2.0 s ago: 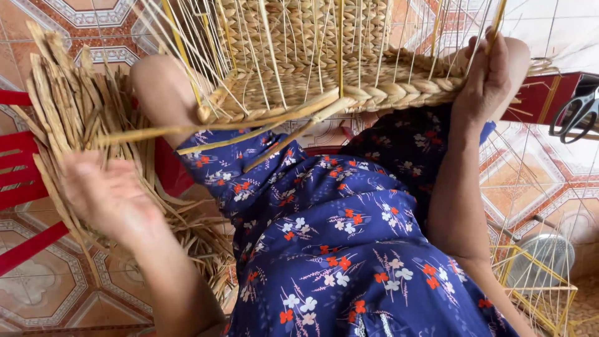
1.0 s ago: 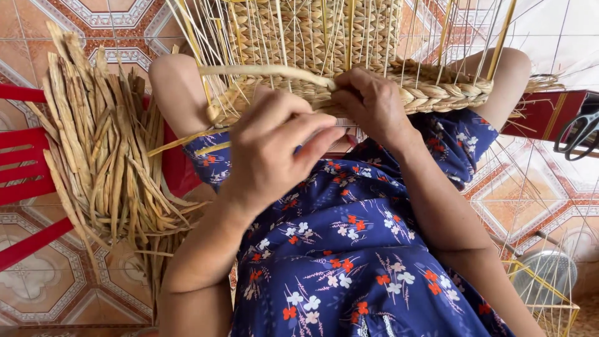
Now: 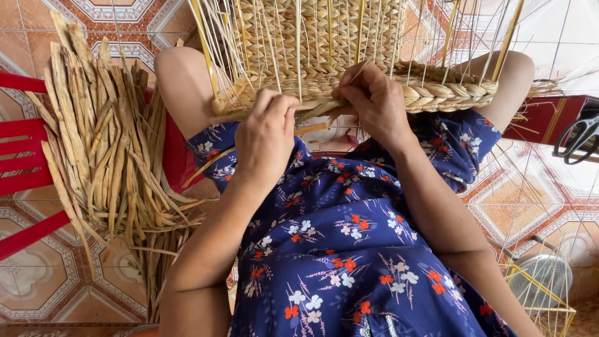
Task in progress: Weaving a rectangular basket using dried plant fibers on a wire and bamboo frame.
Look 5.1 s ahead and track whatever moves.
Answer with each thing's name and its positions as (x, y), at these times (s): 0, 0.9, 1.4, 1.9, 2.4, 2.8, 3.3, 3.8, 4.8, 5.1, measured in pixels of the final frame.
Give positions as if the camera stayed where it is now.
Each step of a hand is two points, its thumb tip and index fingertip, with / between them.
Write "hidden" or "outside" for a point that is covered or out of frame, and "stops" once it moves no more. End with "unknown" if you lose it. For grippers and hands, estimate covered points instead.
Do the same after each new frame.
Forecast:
left hand: (298, 107)/(295, 104) (308, 120)/(297, 106) (323, 78)/(319, 92) (296, 116)/(294, 94) (296, 116)/(302, 91) (293, 106)/(278, 98) (311, 92)/(312, 92) (268, 115)/(254, 109) (271, 135)/(265, 125) (246, 137)/(252, 118)
right hand: (344, 87)/(345, 84) (328, 100)/(332, 90) (341, 90)/(340, 89) (326, 103)/(320, 88) (322, 86)/(321, 73) (302, 102)/(304, 95) (315, 92)/(316, 86) (309, 103)/(301, 92) (308, 117)/(297, 94) (291, 114)/(289, 101)

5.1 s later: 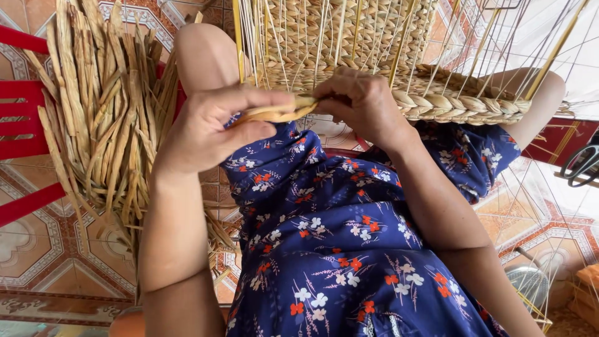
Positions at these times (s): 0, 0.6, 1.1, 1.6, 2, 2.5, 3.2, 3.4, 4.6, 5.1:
dried fiber strand: hidden hidden hidden hidden hidden (126, 52) (207, 151) (210, 150) (253, 143) (214, 172)
left hand: (278, 125)/(288, 105) (339, 105)/(329, 94) (334, 138)/(346, 127) (286, 114)/(275, 104) (204, 105)/(199, 96) (128, 59)/(125, 60) (306, 118)/(308, 109) (307, 102)/(303, 95) (283, 103)/(283, 98) (304, 89)/(298, 86)
right hand: (318, 107)/(318, 93) (333, 92)/(339, 88) (322, 96)/(326, 89) (316, 93)/(317, 86) (349, 82)/(357, 80) (398, 144)/(403, 142) (326, 100)/(332, 95) (335, 108)/(341, 105) (304, 102)/(302, 87) (317, 89)/(320, 83)

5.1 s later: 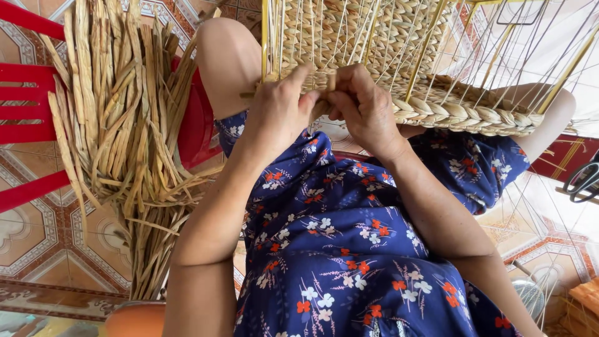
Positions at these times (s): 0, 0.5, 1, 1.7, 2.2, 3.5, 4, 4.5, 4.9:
dried fiber strand: (225, 168) (233, 169) (216, 175) (311, 116) (318, 126) (171, 56) (290, 32) (194, 121) (190, 124)
left hand: (320, 91)/(315, 88) (326, 137)/(325, 132) (291, 100)/(279, 95) (314, 125)/(293, 117) (329, 140)/(315, 127) (298, 110)/(280, 102) (281, 74)/(290, 85) (273, 103)/(262, 92) (281, 102)/(279, 88)
right hand: (333, 92)/(336, 87) (318, 88)/(317, 82) (319, 78)/(322, 76) (321, 79)/(321, 76) (319, 80)/(321, 76) (306, 89)/(311, 81) (311, 81)/(317, 74) (300, 90)/(303, 83) (308, 82)/(316, 73)

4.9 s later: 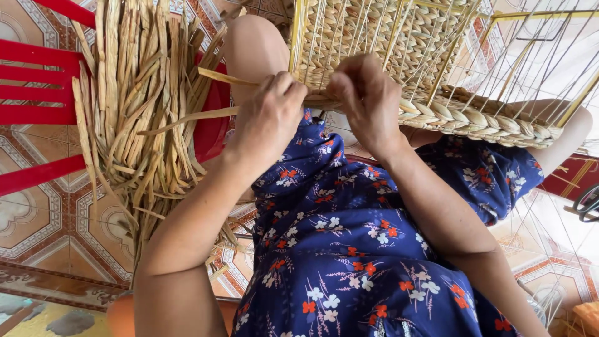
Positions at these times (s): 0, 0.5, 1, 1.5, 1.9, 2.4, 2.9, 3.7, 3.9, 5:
woven basket on wire frame: (429, 70) (430, 69) (428, 67) (425, 64) (421, 56) (422, 57) (422, 58) stops
dried fiber strand: (215, 113) (205, 132) (195, 152) (231, 138) (227, 142) stops
dried fiber strand: hidden hidden hidden hidden hidden (127, 17) (104, 56) (208, 129) (252, 133) (238, 72)
left hand: (300, 99)/(299, 85) (291, 78)/(300, 77) (304, 84)/(302, 66) (245, 87)/(247, 79) (148, 46)/(154, 42) (124, 11)/(125, 14) (97, 42)/(109, 37) (215, 101)/(212, 101) (262, 120)/(261, 117) (240, 82)/(251, 67)
right hand: (329, 80)/(338, 72) (314, 79)/(319, 73) (308, 80)/(305, 74) (308, 78)/(311, 67) (363, 93)/(358, 85) (362, 95)/(354, 90) (360, 94)/(353, 89) (305, 110)/(297, 84) (299, 100)/(293, 85) (349, 77)/(342, 65)

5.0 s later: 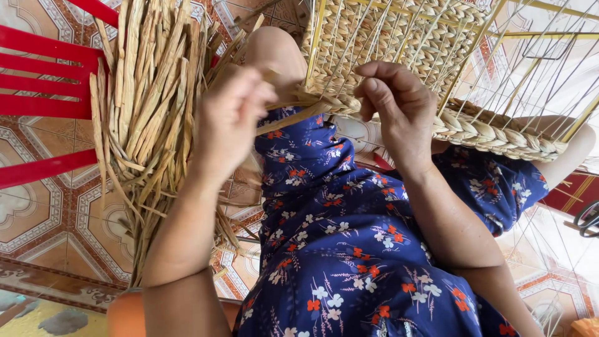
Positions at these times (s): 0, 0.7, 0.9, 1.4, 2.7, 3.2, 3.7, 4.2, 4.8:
dried fiber strand: (262, 75) (226, 124) (227, 122) (223, 118) (178, 133) (183, 28) (308, 41) (335, 33) (219, 84)
left hand: (264, 84)/(275, 70) (316, 103)/(316, 95) (318, 110)/(320, 92) (315, 108)/(309, 100) (301, 100)/(312, 78) (283, 87)/(277, 80) (304, 113)/(296, 104) (301, 70)/(315, 61) (255, 79)/(263, 94)
right hand: (366, 85)/(360, 74) (346, 122)/(350, 117) (345, 125)/(349, 119) (342, 81)/(342, 79) (335, 74)/(336, 76) (301, 100)/(304, 91) (322, 86)/(328, 74) (319, 73)/(322, 77) (348, 64)/(337, 49)

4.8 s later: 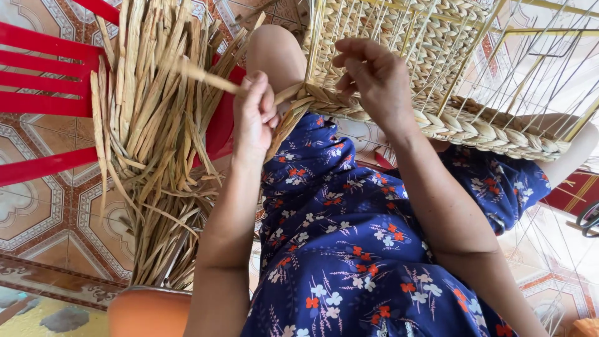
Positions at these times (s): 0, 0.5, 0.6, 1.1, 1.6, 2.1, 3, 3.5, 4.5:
dried fiber strand: (220, 82) (208, 69) (230, 90) (228, 29) (184, 43) (220, 148) (229, 172) (421, 112) (195, 66)
left hand: (257, 77)/(264, 92) (276, 156)/(279, 156) (305, 161)/(305, 139) (289, 95)/(290, 91) (290, 80)/(293, 80) (303, 66)/(301, 65) (297, 92)/(304, 72) (313, 78)/(311, 73) (305, 79)/(308, 77)
right hand: (350, 62)/(340, 47) (282, 91)/(291, 74) (282, 93)/(292, 76) (279, 66)/(296, 54) (281, 73)/(281, 65) (333, 66)/(323, 45) (335, 81)/(336, 80) (331, 144)/(328, 138) (332, 84)/(335, 66)

